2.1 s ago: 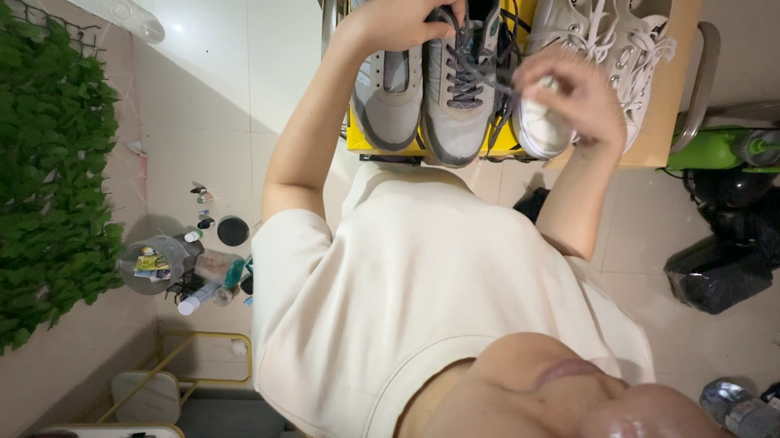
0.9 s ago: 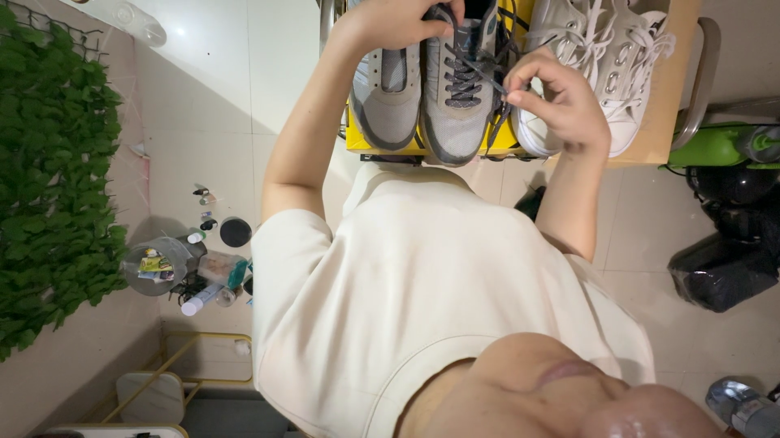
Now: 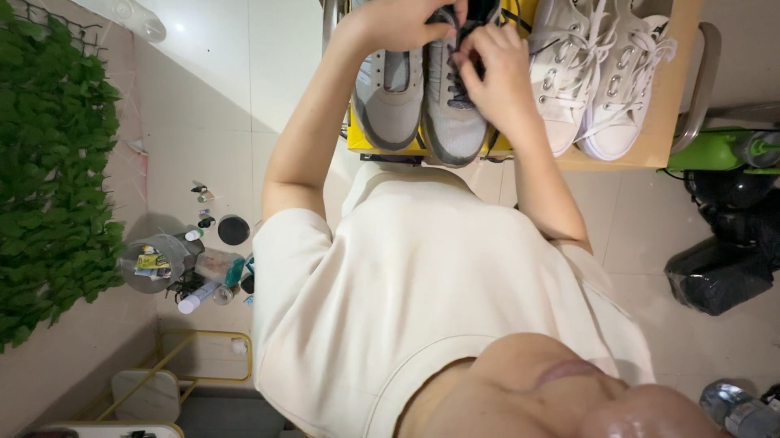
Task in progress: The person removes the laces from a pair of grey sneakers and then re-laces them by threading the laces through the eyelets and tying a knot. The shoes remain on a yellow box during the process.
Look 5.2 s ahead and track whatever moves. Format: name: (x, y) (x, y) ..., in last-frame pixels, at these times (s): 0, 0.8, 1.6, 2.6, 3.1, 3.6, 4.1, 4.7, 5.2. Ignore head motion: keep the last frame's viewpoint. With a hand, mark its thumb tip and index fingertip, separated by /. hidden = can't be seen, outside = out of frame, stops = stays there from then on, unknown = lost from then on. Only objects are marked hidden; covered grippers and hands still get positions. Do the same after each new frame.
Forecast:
dark grey shoelace: (461, 73) (471, 79) (464, 80) (476, 84) (473, 90) (471, 76) (472, 80) stops
left hand: (453, 33)/(457, 20) (455, 38)/(459, 25) (452, 36)/(456, 23) (467, 49)/(466, 38) (474, 56)/(484, 38) unknown
right hand: (457, 61)/(469, 58) (490, 106)/(495, 98) (451, 72)/(479, 63) (512, 109)/(517, 96) (497, 67)/(504, 53) (490, 53)/(496, 55) (488, 64)/(492, 63) (501, 74)/(508, 75) (499, 67)/(508, 55)

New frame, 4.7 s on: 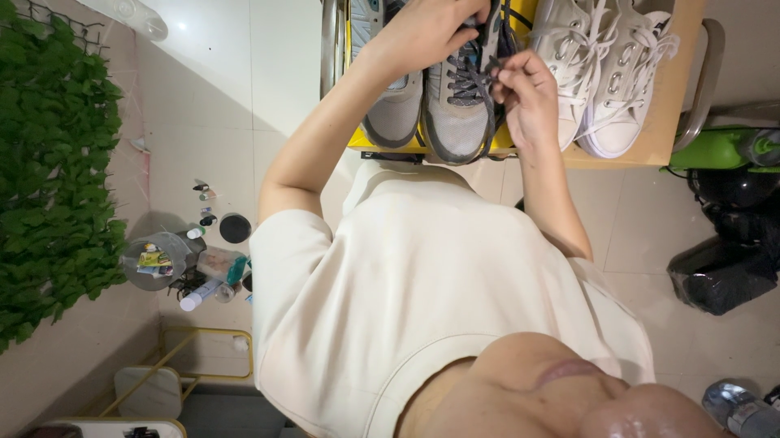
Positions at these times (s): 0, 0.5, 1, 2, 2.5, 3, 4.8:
left hand: (472, 35)/(472, 19) (463, 55)/(474, 44) (463, 60)/(463, 45) unknown
right hand: (504, 72)/(511, 73) (502, 65)/(510, 53) (502, 49)/(488, 25) (499, 54)/(497, 49) (494, 65)/(502, 52) (499, 59)/(501, 43) (529, 34)/(532, 25)

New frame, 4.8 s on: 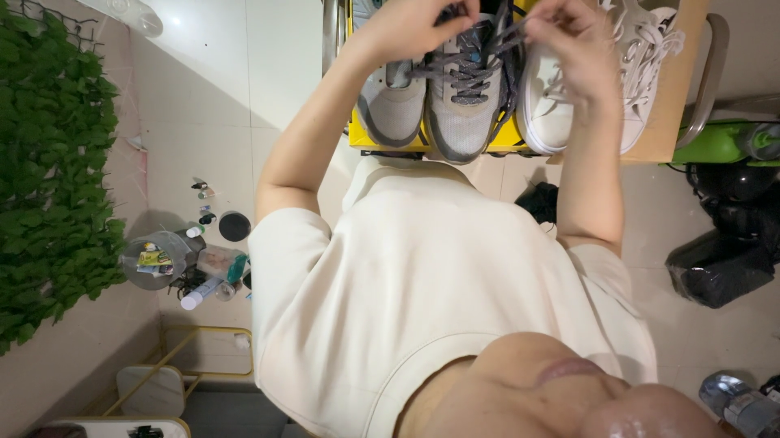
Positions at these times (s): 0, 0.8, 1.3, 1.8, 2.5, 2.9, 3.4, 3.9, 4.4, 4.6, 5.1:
right hand: (530, 29)/(534, 20) (504, 35)/(512, 30) outside outside (523, 43)/(523, 28) (494, 50)/(501, 46) (565, 24)/(568, 17) (553, 25)/(570, 13) (500, 17)/(504, 9) (508, 15)/(513, 7) (517, 15)/(518, 9)

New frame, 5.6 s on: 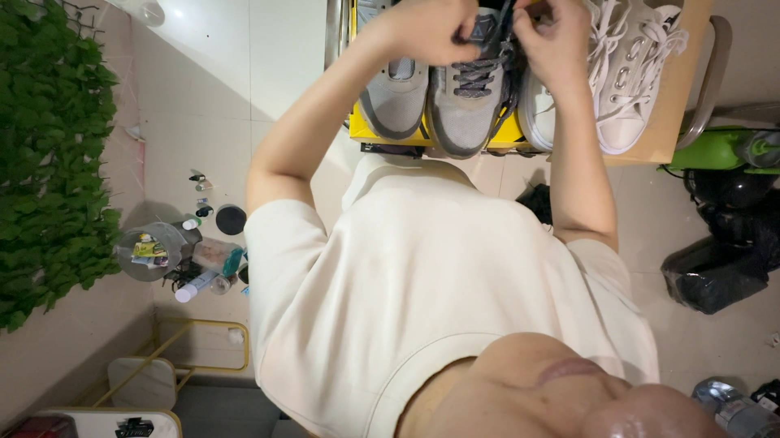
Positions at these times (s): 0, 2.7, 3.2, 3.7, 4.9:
left hand: (470, 52)/(457, 35) outside unknown
right hand: (520, 14)/(524, 8) (521, 15)/(523, 9) (520, 16)/(523, 10) (514, 15)/(517, 5) (468, 71)/(479, 65)

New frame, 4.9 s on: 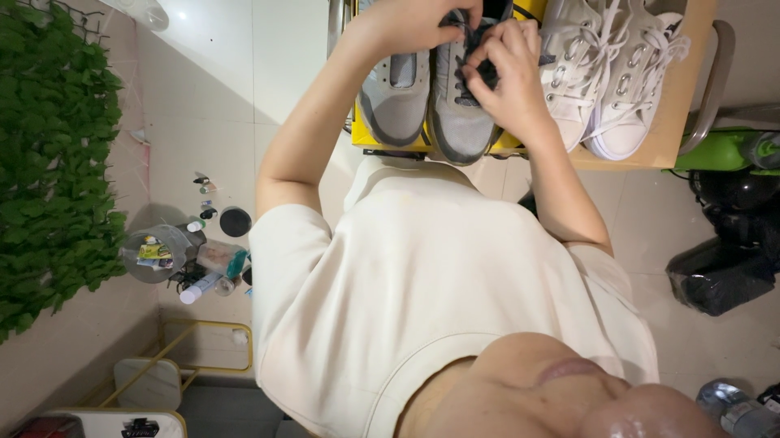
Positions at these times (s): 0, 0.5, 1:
left hand: (462, 37)/(467, 22) (461, 38)/(467, 25) (473, 25)/(470, 11)
right hand: (469, 75)/(480, 69) (496, 92)/(505, 83) (459, 79)/(470, 69)

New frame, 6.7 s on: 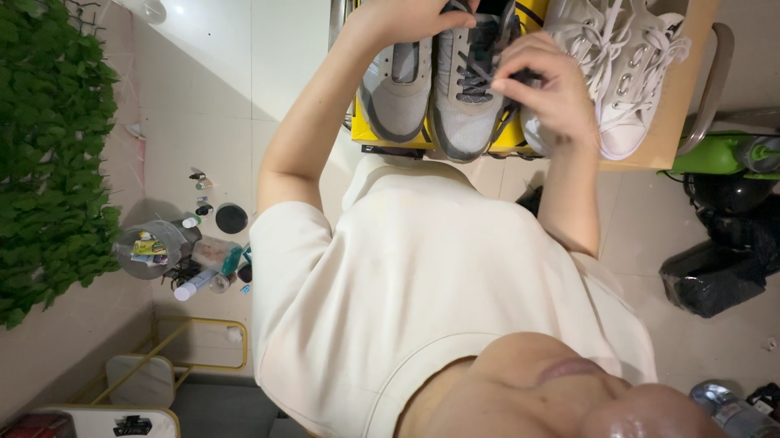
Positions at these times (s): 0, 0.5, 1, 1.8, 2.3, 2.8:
right hand: (493, 88)/(501, 81) (512, 102)/(518, 95) (559, 91)/(564, 93) (543, 71)/(533, 57) (508, 59)/(513, 55) (529, 72)/(532, 75)

